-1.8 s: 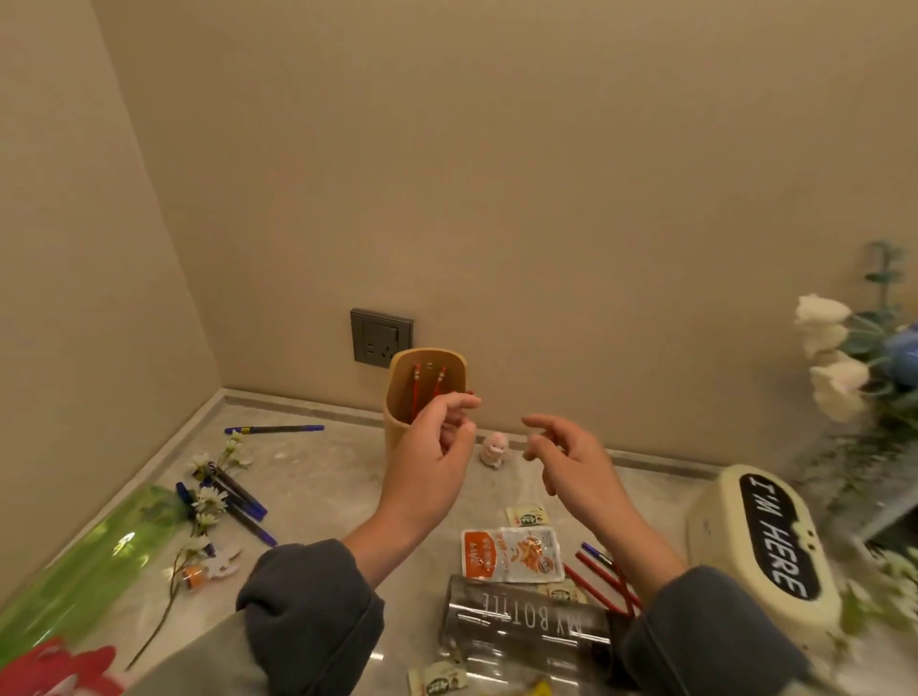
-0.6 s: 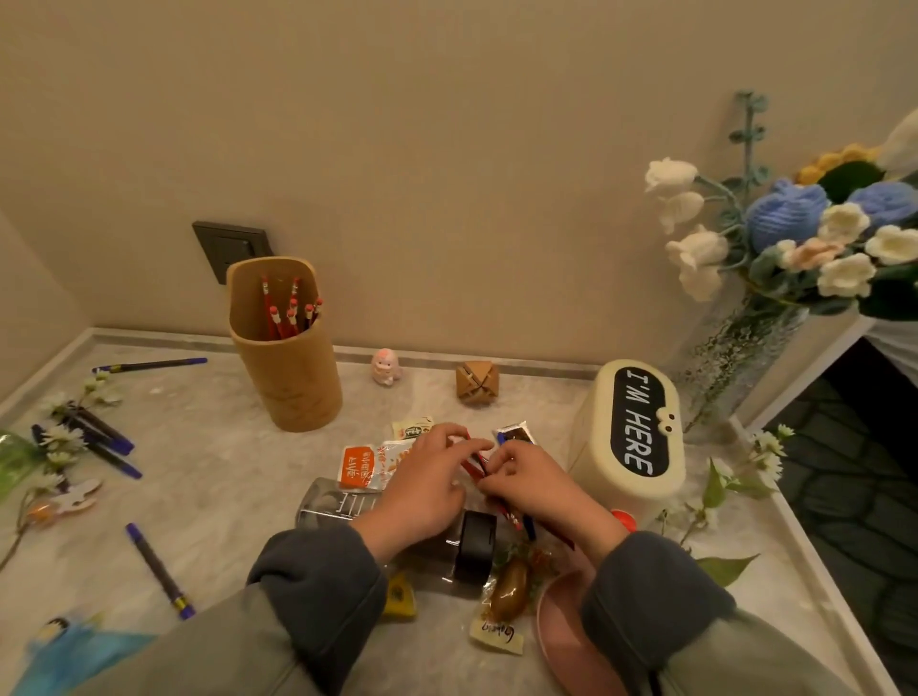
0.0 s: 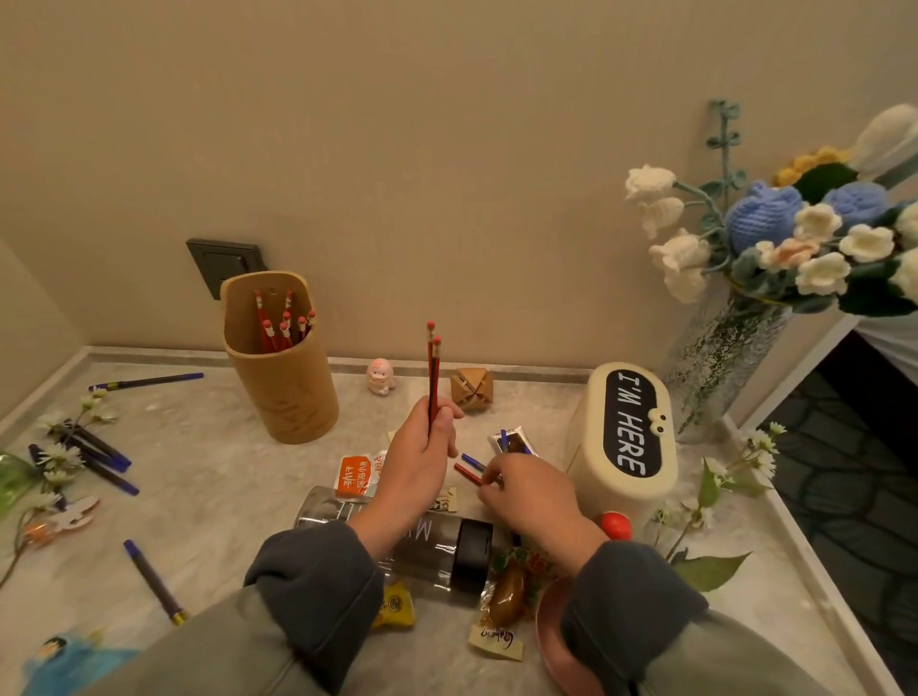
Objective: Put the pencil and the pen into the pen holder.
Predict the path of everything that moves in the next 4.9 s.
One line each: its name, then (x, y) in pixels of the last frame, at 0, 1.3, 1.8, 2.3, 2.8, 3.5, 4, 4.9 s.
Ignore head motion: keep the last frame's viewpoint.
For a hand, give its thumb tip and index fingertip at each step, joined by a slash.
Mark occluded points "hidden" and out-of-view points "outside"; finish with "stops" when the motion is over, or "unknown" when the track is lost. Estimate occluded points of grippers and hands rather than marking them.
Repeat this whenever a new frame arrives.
bunch of red pencils: (433, 392) (339, 367) (242, 240) (266, 261) (293, 327) stops
bunch of blue pens: (489, 464) (489, 464) (489, 464) (489, 464) (489, 464) (489, 464) (516, 476) (494, 427)
left hand: (446, 407)/(463, 411) (346, 343)/(377, 357) (249, 266)/(274, 291) (285, 285)/(289, 293) (265, 319)/(283, 291) (432, 423)/(446, 416) (493, 476)/(510, 465) (476, 406)/(485, 397)
right hand: (477, 481)/(479, 478) (367, 410)/(340, 396) (213, 214)/(215, 216) (245, 235)/(259, 258) (300, 292)/(295, 280) (504, 416)/(494, 407) (528, 495)/(538, 455) (484, 423)/(469, 406)

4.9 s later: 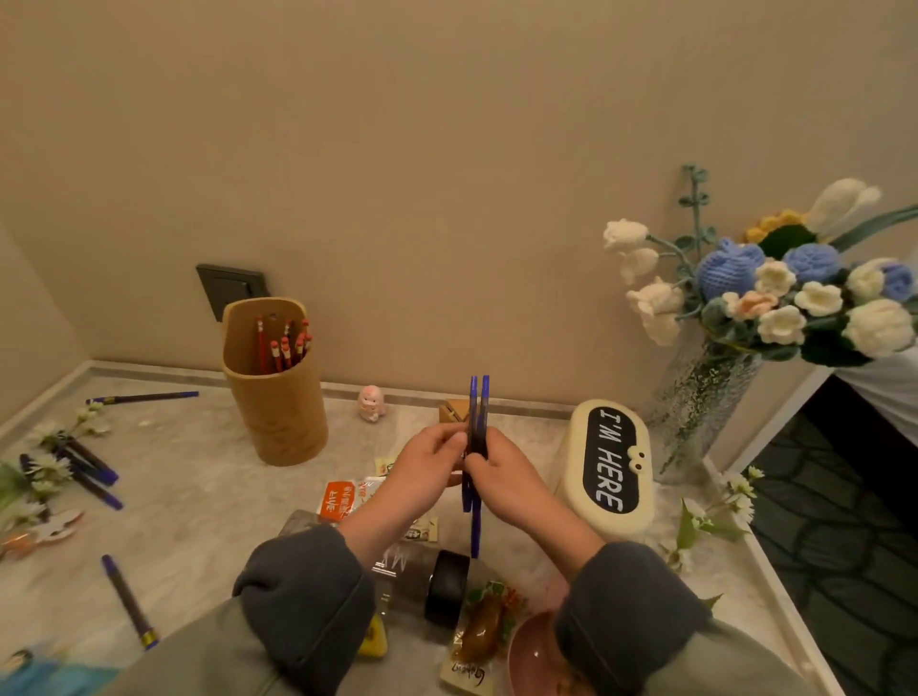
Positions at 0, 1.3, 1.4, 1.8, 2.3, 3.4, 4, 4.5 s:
bunch of blue pens: (476, 456) (222, 438) (215, 438) (198, 452) (132, 381) (237, 316) (259, 341) (275, 358)
blue pen: (129, 601) (129, 601) (129, 601) (129, 601) (129, 601) (129, 601) (129, 601) (107, 608)
left hand: (459, 435)/(469, 426) (200, 429)/(224, 402) (196, 426)/(216, 399) (193, 431)/(217, 423) (119, 370)/(129, 357) (189, 316)/(212, 320) (87, 391)/(119, 387) (48, 536)/(70, 526)
right hand: (466, 452)/(453, 434) (220, 432)/(208, 421) (209, 438)/(201, 399) (192, 440)/(181, 404) (145, 399)/(178, 383) (203, 278)/(218, 271) (131, 339)/(138, 346) (114, 616)/(154, 590)

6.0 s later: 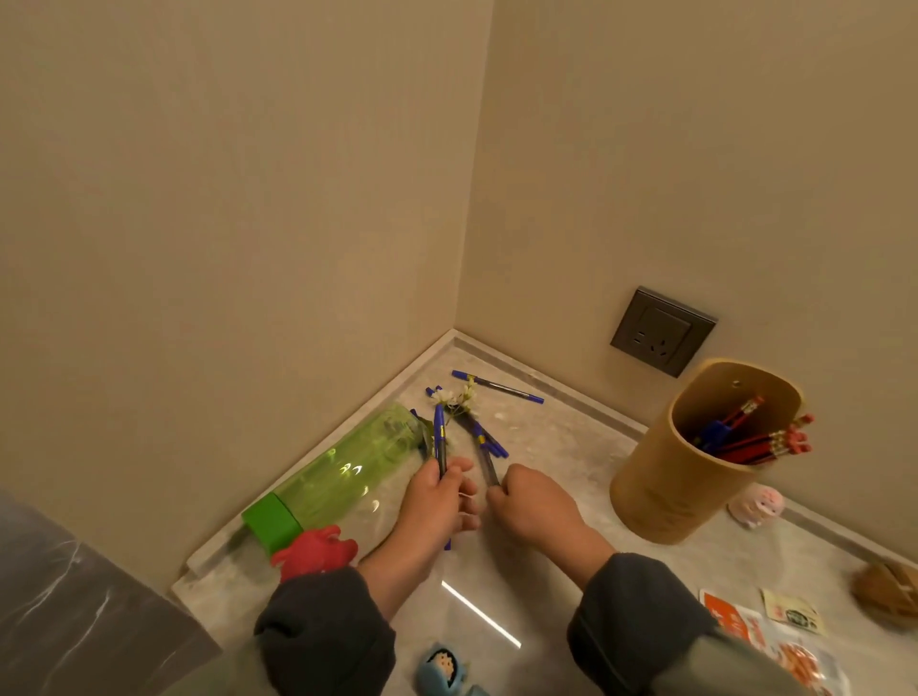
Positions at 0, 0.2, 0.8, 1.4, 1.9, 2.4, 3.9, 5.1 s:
blue pen: (440, 466) (458, 463) (449, 466) (472, 466) (580, 460) (838, 387) hidden hidden
blue pen: (486, 464) (484, 470) (461, 477) (487, 470) (578, 446) (778, 384) hidden hidden
blue pen: (483, 433) (483, 433) (480, 433) (533, 458) (595, 467) (813, 388) hidden hidden
blue pen: (475, 435) (475, 435) (475, 435) (475, 435) (475, 435) (475, 435) (475, 435) (474, 413)
left hand: (456, 469)/(472, 464) (470, 460)/(486, 458) (459, 465)/(475, 467) (485, 456)/(502, 456) (583, 435)/(609, 437) (776, 378)/(801, 373) (464, 417)/(471, 407) (471, 397)/(477, 411)
right hand: (489, 481)/(499, 491) (485, 483)/(483, 492) (487, 447)/(489, 438) (526, 475)/(524, 488) (563, 500)/(570, 503) (787, 338)/(799, 316) (490, 432)/(487, 421) (480, 440)/(479, 431)

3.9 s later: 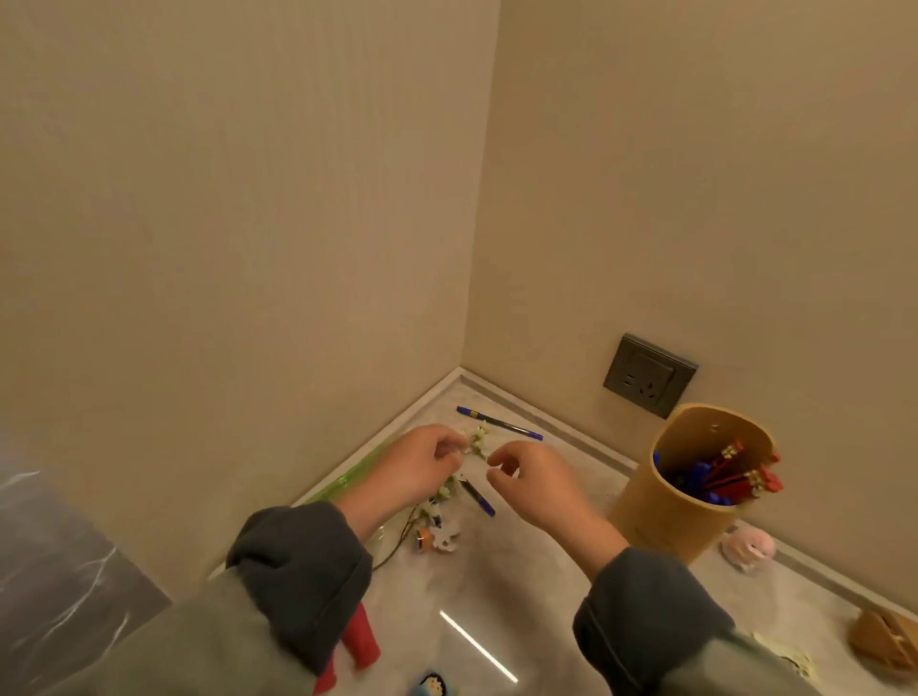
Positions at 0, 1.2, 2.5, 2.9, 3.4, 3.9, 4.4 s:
blue pen: (470, 491) (471, 447) (464, 408) (450, 396) (449, 399) (451, 386) (536, 403)
blue pen: hidden hidden (473, 408) (459, 400) (456, 402) (459, 389) (547, 406)
blue pen: (499, 423) (499, 423) (499, 423) (499, 423) (487, 425) (499, 386) (550, 424)
left hand: (462, 452)/(469, 442) (469, 433)/(476, 446) (467, 398)/(485, 401) (458, 385)/(468, 388) (453, 390)/(465, 390) (456, 378)/(470, 377) (544, 391)/(563, 397)
right hand: (487, 466)/(485, 455) (477, 473)/(476, 465) (473, 410)/(465, 419) (495, 405)/(491, 394) (487, 420)/(488, 423) (500, 387)/(496, 384) (554, 412)/(548, 399)

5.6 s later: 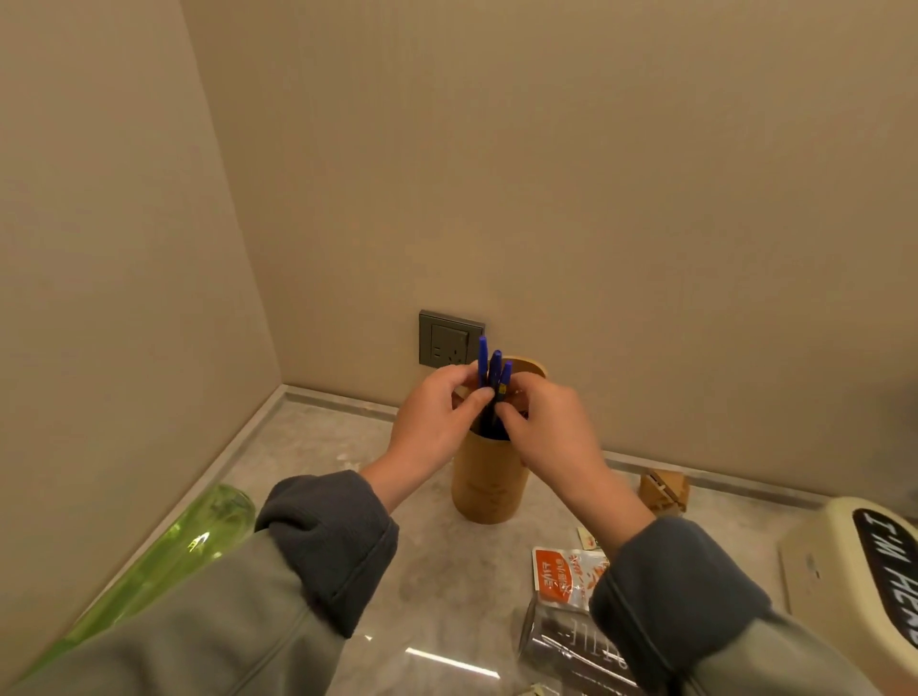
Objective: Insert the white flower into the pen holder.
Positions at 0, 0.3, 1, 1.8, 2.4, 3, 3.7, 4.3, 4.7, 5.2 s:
blue pen: (483, 382) (493, 421) hidden hidden hidden hidden hidden hidden hidden hidden
blue pen: (495, 390) (500, 420) hidden hidden hidden hidden hidden hidden hidden hidden
blue pen: (503, 396) (506, 417) hidden hidden hidden hidden hidden hidden hidden hidden
white flower sprig: (316, 523) (316, 523) (316, 523) (316, 465) (463, 282) (508, 252) (483, 350) (490, 355) stops
left hand: (490, 386)/(494, 370) (476, 414)/(476, 380) (293, 546)/(300, 519) (257, 555)/(255, 540) (429, 388)/(428, 382) (505, 333)/(510, 316) (482, 354)/(477, 345) (477, 425)/(430, 394) (609, 579)/(623, 564) outside
right hand: (497, 399)/(491, 385) (501, 415)/(502, 387) (360, 518)/(348, 510) (335, 554)/(323, 552) (430, 334)/(429, 348) (502, 296)/(496, 293) (487, 382)/(497, 374) (561, 466)/(556, 449) (665, 624)/(666, 590) outside

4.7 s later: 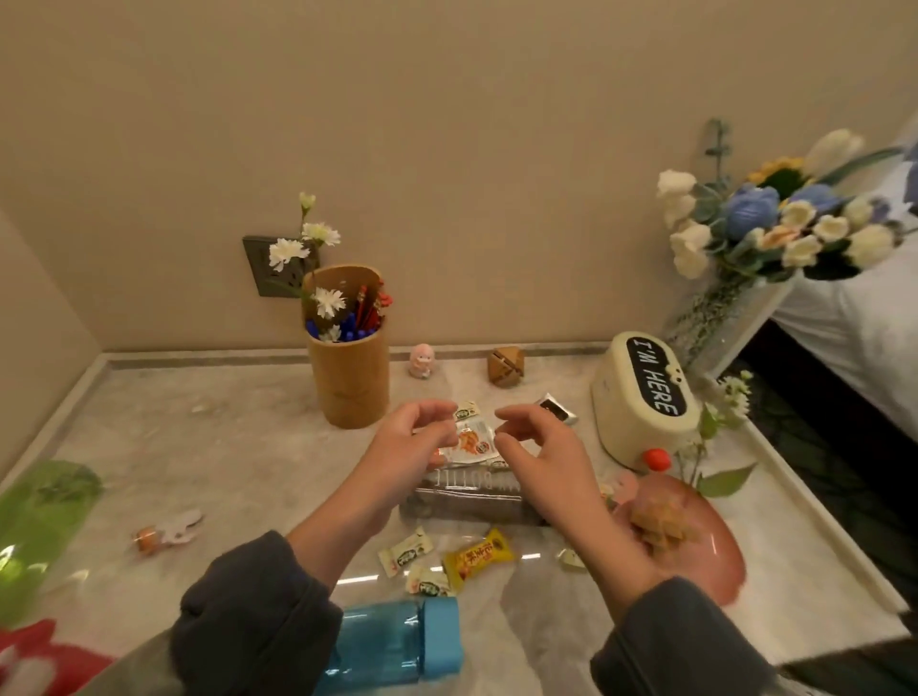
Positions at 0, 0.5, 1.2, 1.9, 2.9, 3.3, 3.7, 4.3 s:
white flower sprig: (710, 433) (710, 433) (731, 424) (801, 410) (529, 205) (421, 107) (361, 196) (374, 242)
left hand: (449, 418)/(457, 404) (649, 500)/(653, 489) (736, 478)/(713, 437) (765, 432)/(770, 440) (488, 292)/(492, 278) (377, 226)/(380, 201) (331, 277)/(332, 257) (312, 323)/(287, 319)
right hand: (495, 438)/(491, 413) (681, 501)/(677, 486) (764, 496)/(749, 488) (782, 469)/(765, 456) (497, 267)/(493, 268) (398, 165)/(395, 156) (363, 246)/(366, 238) (364, 334)/(383, 286)

